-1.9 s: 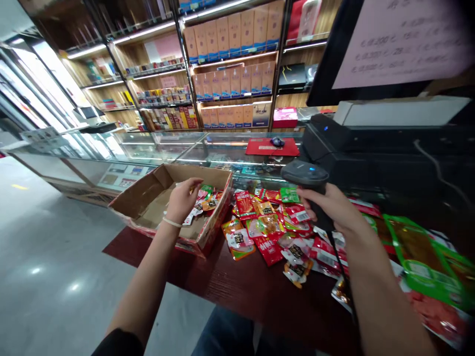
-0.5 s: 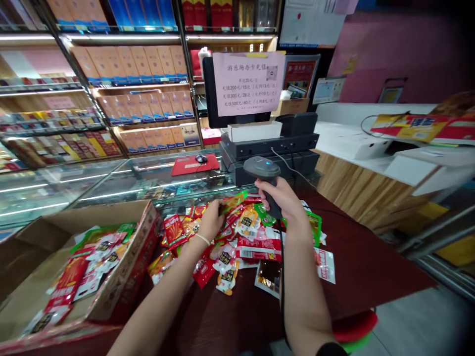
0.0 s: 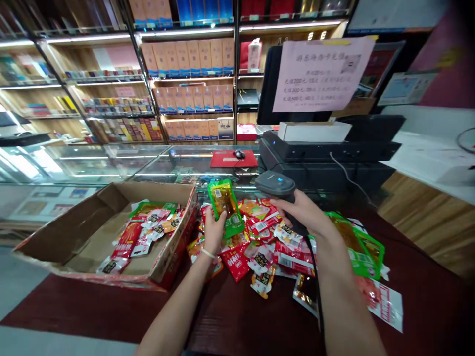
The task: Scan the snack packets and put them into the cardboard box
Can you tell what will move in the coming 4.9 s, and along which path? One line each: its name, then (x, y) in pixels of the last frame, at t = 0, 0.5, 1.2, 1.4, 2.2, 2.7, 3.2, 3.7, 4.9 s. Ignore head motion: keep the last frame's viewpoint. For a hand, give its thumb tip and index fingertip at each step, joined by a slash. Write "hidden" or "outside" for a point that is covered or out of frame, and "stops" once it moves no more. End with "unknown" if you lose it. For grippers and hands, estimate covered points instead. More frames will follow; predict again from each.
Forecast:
black handheld barcode scanner: (279, 192) (252, 203) (267, 195) (267, 194) (386, 191) outside outside (375, 183) (275, 189)
long green snack packet: (226, 208) (227, 209) (172, 179) (145, 207) (105, 247) stops
large green snack packet: (350, 243) (350, 243) (350, 243) (350, 243) (350, 243) (339, 245) (340, 241) (253, 194) (211, 174)
left hand: (225, 211)/(220, 206) (223, 213)/(221, 210) (165, 203)/(163, 188) (141, 213)/(140, 199) (277, 202)/(276, 194) (338, 250)/(365, 247) (345, 238)/(368, 236) (260, 191)/(256, 187) (207, 178)/(201, 178)
right hand: (269, 201)/(275, 201) (248, 217)/(251, 211) (255, 203)/(268, 211) (253, 204)/(268, 210) (363, 192)/(368, 196) (449, 214)/(455, 223) (448, 211)/(452, 219) (353, 186)/(353, 187) (263, 199)/(271, 204)

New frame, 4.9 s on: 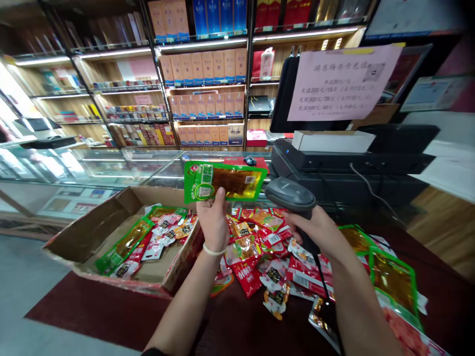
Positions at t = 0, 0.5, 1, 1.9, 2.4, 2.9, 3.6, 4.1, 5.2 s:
black handheld barcode scanner: (294, 203) (286, 206) (338, 203) outside outside outside (289, 263) (289, 260) (424, 309)
large green snack packet: (225, 182) (180, 203) hidden hidden hidden (171, 224) stops
white packet of red snacks: (405, 330) (405, 330) (405, 330) (405, 334) (425, 321) (311, 225) (224, 249) (182, 225) (146, 241)
left hand: (224, 188)/(216, 187) (163, 212)/(169, 203) (199, 214)/(203, 204) (387, 322)/(409, 315) (408, 313)/(410, 306) (323, 227)/(324, 229) (237, 251)/(234, 249) (184, 218)/(186, 219) (296, 251)/(295, 244)
right hand: (281, 213)/(289, 217) (272, 217)/(284, 225) (320, 208)/(330, 217) outside outside outside (279, 285)/(282, 279) (273, 271)/(289, 289) (398, 309)/(420, 339)

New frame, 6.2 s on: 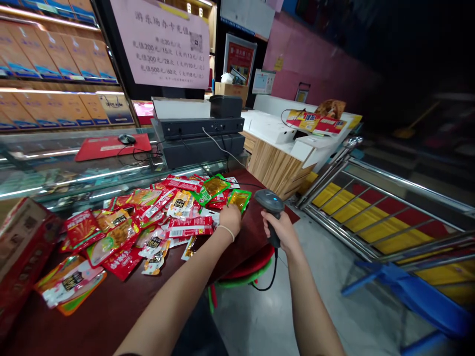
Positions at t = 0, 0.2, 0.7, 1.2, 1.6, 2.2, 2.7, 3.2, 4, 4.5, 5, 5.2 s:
black handheld barcode scanner: (270, 209) (271, 208) (206, 225) (144, 238) (144, 232) (130, 231) (199, 220) (234, 221) (201, 227) (161, 237) (152, 242) (153, 239)
green snack packet with yellow window: (238, 202) (237, 201) (143, 225) (105, 229) (3, 198) outside outside stops
long red snack packet: (191, 226) (191, 226) (191, 226) (191, 226) (191, 226) (191, 226) (191, 226) (197, 227) (116, 228) (91, 225) (93, 225) (82, 215)
left hand: (238, 217)/(235, 209) (231, 213)/(233, 203) (129, 241)/(135, 230) (89, 246)/(98, 237) outside outside (19, 241)/(36, 221) (193, 238)/(191, 225) (88, 220)/(117, 227) (74, 227)/(79, 228) (79, 227)/(82, 230) (47, 228)/(48, 224)
right hand: (261, 211)/(266, 220) (261, 212)/(266, 219) (193, 237)/(206, 242) (125, 258)/(146, 252) (126, 250)/(149, 254) (109, 248)/(135, 246) (187, 231)/(200, 235) (224, 230)/(234, 232) (190, 237)/(203, 247) (145, 255)/(162, 238) (138, 261)/(154, 250) (135, 259)/(155, 245)

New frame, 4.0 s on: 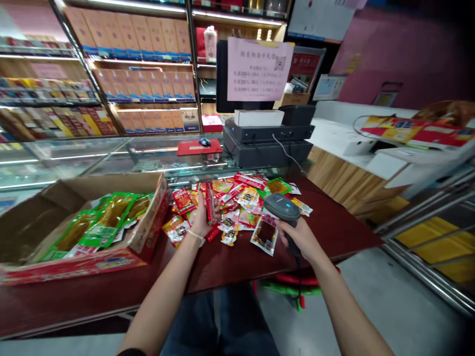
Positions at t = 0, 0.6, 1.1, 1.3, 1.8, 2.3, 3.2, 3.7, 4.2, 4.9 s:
black handheld barcode scanner: (284, 215) (249, 215) (243, 216) (246, 213) (228, 205) (237, 200) (320, 228) (317, 229) (314, 223) (244, 208)
long red snack packet: (209, 203) (192, 198) (194, 198) (197, 188) (112, 188) (91, 225) stops
white packet of dark snacks: (265, 233) (265, 233) (265, 233) (265, 233) (265, 233) (265, 233) (269, 228) (268, 234) (259, 220) (192, 185)
left hand: (203, 191)/(215, 201) (192, 195)/(190, 197) (195, 195)/(192, 198) (192, 189)/(190, 188) (99, 202)/(102, 193) (121, 195)/(128, 186) (272, 237)/(259, 216) (267, 249)/(258, 229) (254, 223)/(255, 217) (200, 189)/(195, 188)
right hand: (274, 219)/(283, 231) (239, 224)/(246, 216) (234, 227)/(242, 223) (236, 223)/(245, 219) (217, 214)/(226, 216) (228, 209)/(236, 207) (309, 232)/(318, 242) (306, 233)/(315, 241) (301, 228)/(310, 239) (237, 216)/(243, 209)

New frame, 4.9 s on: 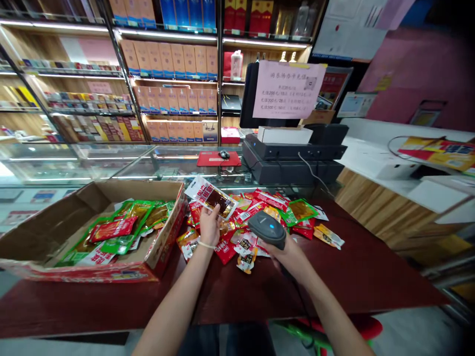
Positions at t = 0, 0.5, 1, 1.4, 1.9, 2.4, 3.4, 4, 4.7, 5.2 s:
black handheld barcode scanner: (269, 232) (266, 231) (254, 214) (237, 201) (260, 196) (277, 198) (247, 212) (242, 216) (248, 212) (246, 213)
white packet of dark snacks: (212, 199) (211, 200) (181, 177) (127, 208) (119, 214) stops
orange snack packet with red edges: hidden hidden (233, 201) (233, 201) (233, 201) (233, 201) (214, 203) (211, 204) (200, 184) (156, 215)
left hand: (220, 205)/(215, 202) (221, 207)/(214, 206) (162, 194)/(160, 194) (118, 212)/(123, 202) (197, 204)/(200, 197) (245, 212)/(246, 201) (213, 205)/(207, 208) (208, 204)/(205, 206) (197, 190)/(198, 181) (159, 204)/(164, 193)
right hand: (260, 241)/(266, 233) (257, 241)/(264, 238) (242, 221)/(252, 231) (225, 206)/(233, 214) (251, 200)/(252, 206) (267, 201)/(271, 209) (242, 217)/(245, 215) (237, 226)/(238, 218) (239, 217)/(246, 226) (237, 218)/(243, 227)

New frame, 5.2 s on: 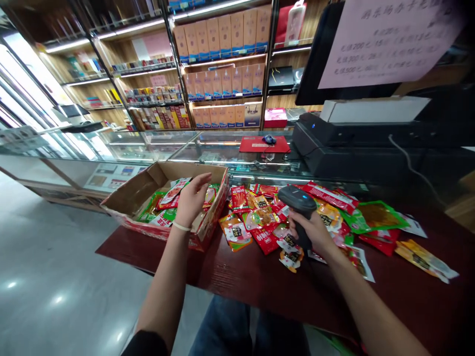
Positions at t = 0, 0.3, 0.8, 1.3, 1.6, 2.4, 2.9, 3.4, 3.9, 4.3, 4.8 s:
black handheld barcode scanner: (298, 208) (305, 207) (313, 204) (310, 204) (308, 205) (291, 209) (300, 207) (298, 209) (299, 208) (323, 202) (356, 197)
small orange snack packet: (260, 219) (260, 219) (262, 214) (263, 214) (259, 208) (255, 199) (259, 194) (203, 171) (200, 180) (199, 187) (199, 187)
left hand: (208, 186)/(212, 176) (226, 190)/(230, 183) (270, 217)/(267, 207) (268, 218)/(262, 212) (258, 203)/(255, 200) (255, 201)/(250, 198) (258, 197)/(256, 192) (198, 183)/(202, 176) (212, 189)/(218, 184) (272, 201)/(276, 197) (294, 207)/(292, 197)
right hand: (287, 212)/(292, 222) (294, 209)/(300, 219) (301, 207)/(307, 217) (299, 207)/(306, 219) (297, 208)/(303, 217) (283, 217)/(290, 220) (291, 212)/(298, 219) (286, 212)/(295, 224) (290, 212)/(296, 222) (312, 203)/(316, 216) (341, 197)/(343, 208)

